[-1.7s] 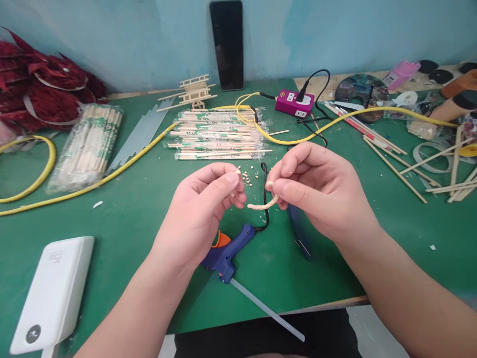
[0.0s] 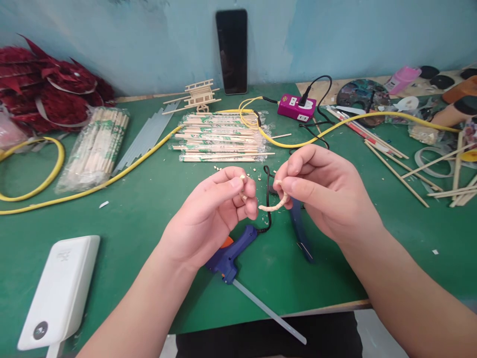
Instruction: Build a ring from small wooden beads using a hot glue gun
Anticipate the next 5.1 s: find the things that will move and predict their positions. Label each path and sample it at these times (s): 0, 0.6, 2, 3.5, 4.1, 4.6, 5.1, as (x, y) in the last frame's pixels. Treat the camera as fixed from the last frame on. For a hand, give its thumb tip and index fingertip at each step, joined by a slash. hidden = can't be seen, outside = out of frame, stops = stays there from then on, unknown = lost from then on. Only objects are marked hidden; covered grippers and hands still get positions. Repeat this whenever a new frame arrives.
longer curved wooden bead arc: (280, 204) (281, 204) (281, 205) (280, 201) (277, 191) (271, 190) (269, 185)
shorter curved wooden bead arc: (241, 189) (239, 191) (245, 180) (243, 195) (244, 205) (228, 200) (224, 198)
left hand: (252, 179)/(248, 186) (249, 174)/(251, 185) (252, 174)/(254, 189) (251, 180)/(250, 175) (252, 175)/(263, 193) (272, 189)/(263, 198) (269, 186)/(259, 195)
right hand: (274, 184)/(294, 179) (273, 183)/(294, 179) (275, 181)/(293, 178) (278, 178)/(293, 175) (277, 167)/(298, 167) (273, 169)/(290, 173) (303, 140)/(303, 168)

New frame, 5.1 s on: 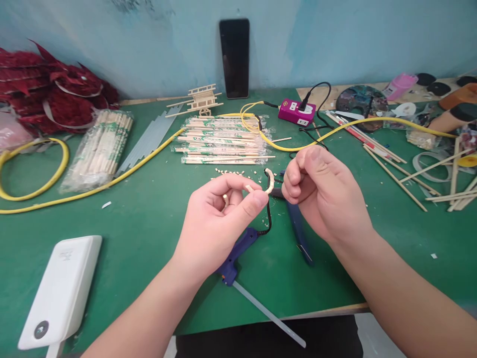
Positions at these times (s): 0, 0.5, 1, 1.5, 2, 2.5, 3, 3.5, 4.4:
longer curved wooden bead arc: (269, 188) (276, 194) (265, 204) (265, 203) (273, 205) (282, 213) (289, 194) (289, 191) (282, 196)
shorter curved wooden bead arc: (226, 200) (227, 203) (227, 203) (228, 206) (227, 207) (233, 207) (235, 193) (240, 192) (224, 201)
left hand: (269, 189)/(259, 197) (271, 193)/(265, 196) (262, 190)/(268, 184) (260, 191)/(270, 181) (263, 196)/(272, 184) (268, 197)/(274, 181) (242, 203)/(243, 186) (254, 200)/(255, 178) (231, 187)/(234, 180)
right hand: (302, 145)/(303, 172) (301, 148)/(303, 177) (298, 153)/(302, 166) (292, 158)/(307, 167) (326, 131)/(315, 168) (266, 191)/(266, 209) (276, 174)/(281, 195) (277, 172)/(283, 192) (267, 181)/(277, 198)

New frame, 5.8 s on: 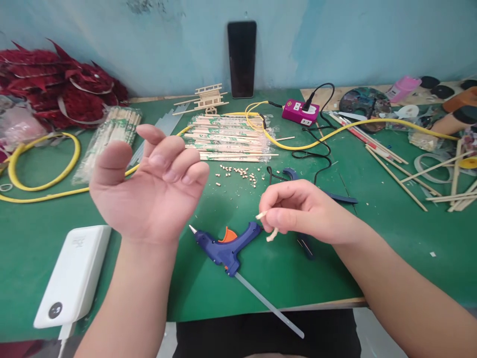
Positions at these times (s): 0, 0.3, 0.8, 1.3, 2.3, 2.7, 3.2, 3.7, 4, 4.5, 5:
longer curved wooden bead arc: (274, 228) (305, 186) (301, 181) (306, 179) (295, 187) (318, 169) (297, 192) (289, 200) (287, 195) (283, 193) (280, 193)
shorter curved wooden bead arc: hidden hidden (286, 180) (272, 178) (247, 182) (232, 182) (247, 176) (265, 190) (263, 179) stops
left hand: (136, 134)/(145, 131) (200, 156)/(206, 160) (265, 196)/(271, 195) (267, 192)/(279, 192) (249, 165)/(246, 180) (245, 157)/(234, 180) (265, 178)/(242, 180) (268, 188)/(263, 187) (265, 183)/(260, 177) (270, 180)/(265, 178) (272, 181)/(263, 181)
right hand: (261, 223)/(268, 225) (299, 169)/(296, 185) (299, 161)/(295, 180) (303, 153)/(302, 183) (283, 168)/(283, 183) (305, 149)/(307, 165) (284, 173)/(286, 184) (275, 188)/(281, 195) (275, 186)/(279, 189) (272, 185)/(275, 184) (271, 187)/(274, 189)

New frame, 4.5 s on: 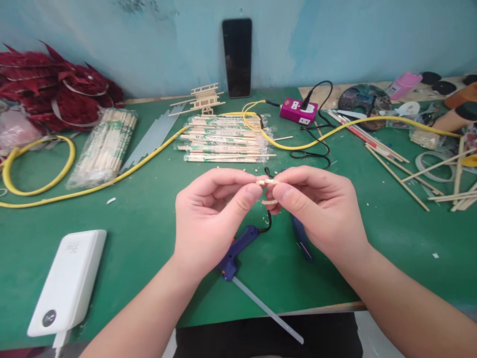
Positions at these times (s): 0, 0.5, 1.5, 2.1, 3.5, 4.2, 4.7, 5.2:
shorter curved wooden bead arc: (259, 185) (258, 186) (258, 196) (258, 199) (258, 200) (258, 201) (258, 201) (245, 179)
left hand: (265, 184)/(259, 182) (267, 185)/(258, 185) (260, 187)/(259, 188) (260, 188)/(259, 189) (259, 191)/(258, 190) (258, 192)/(259, 190) (260, 190)/(259, 190) (252, 179)/(253, 170)
right hand: (267, 188)/(269, 188) (266, 191)/(270, 193) (266, 189)/(268, 196) (265, 189)/(270, 200) (265, 193)/(268, 202) (265, 192)/(270, 202) (264, 192)/(271, 202) (274, 180)/(276, 193)

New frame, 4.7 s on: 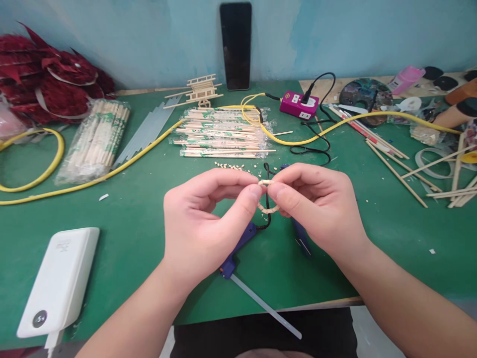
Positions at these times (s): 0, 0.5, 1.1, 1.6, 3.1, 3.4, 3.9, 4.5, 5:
shorter curved wooden bead arc: (258, 198) (244, 174) (252, 188) (260, 191) stops
left hand: (260, 186)/(259, 186) (252, 174)/(252, 165) (261, 183)/(247, 169) (266, 190)/(252, 174) (265, 191)/(255, 185) (264, 193)/(260, 187) stops
right hand: (264, 188)/(271, 199) (274, 175)/(276, 189) (272, 177)/(276, 189) (268, 186)/(276, 200) (267, 190)/(276, 203) (267, 190)/(275, 201) (266, 191)/(275, 201) stops

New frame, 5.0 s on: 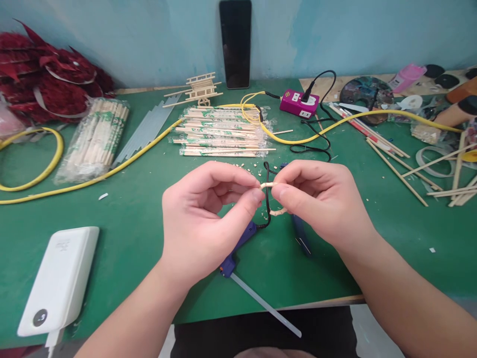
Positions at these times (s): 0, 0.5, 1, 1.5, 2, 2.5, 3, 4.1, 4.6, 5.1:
longer curved wooden bead arc: (285, 206) (284, 207) (284, 207) (283, 203) (282, 203) (280, 195) (276, 200) stops
shorter curved wooden bead arc: (262, 188) (262, 189) (262, 189) (257, 191) (253, 207) (249, 180) (257, 186) (257, 187) (246, 180) (245, 185)
left hand: (265, 190)/(259, 188) (267, 191)/(261, 188) (266, 192)/(260, 188) (263, 189)/(252, 184) (265, 192)/(259, 182) (264, 183)/(247, 177) (272, 188)/(250, 185) (268, 191)/(253, 188) (256, 178)/(242, 155) (253, 173)/(248, 167)
right hand: (268, 192)/(276, 202) (269, 193)/(278, 204) (268, 192)/(277, 203) (269, 190)/(276, 201) (271, 192)/(276, 202) (269, 183)/(271, 189) (265, 188)/(266, 197) (266, 189)/(270, 202) stops

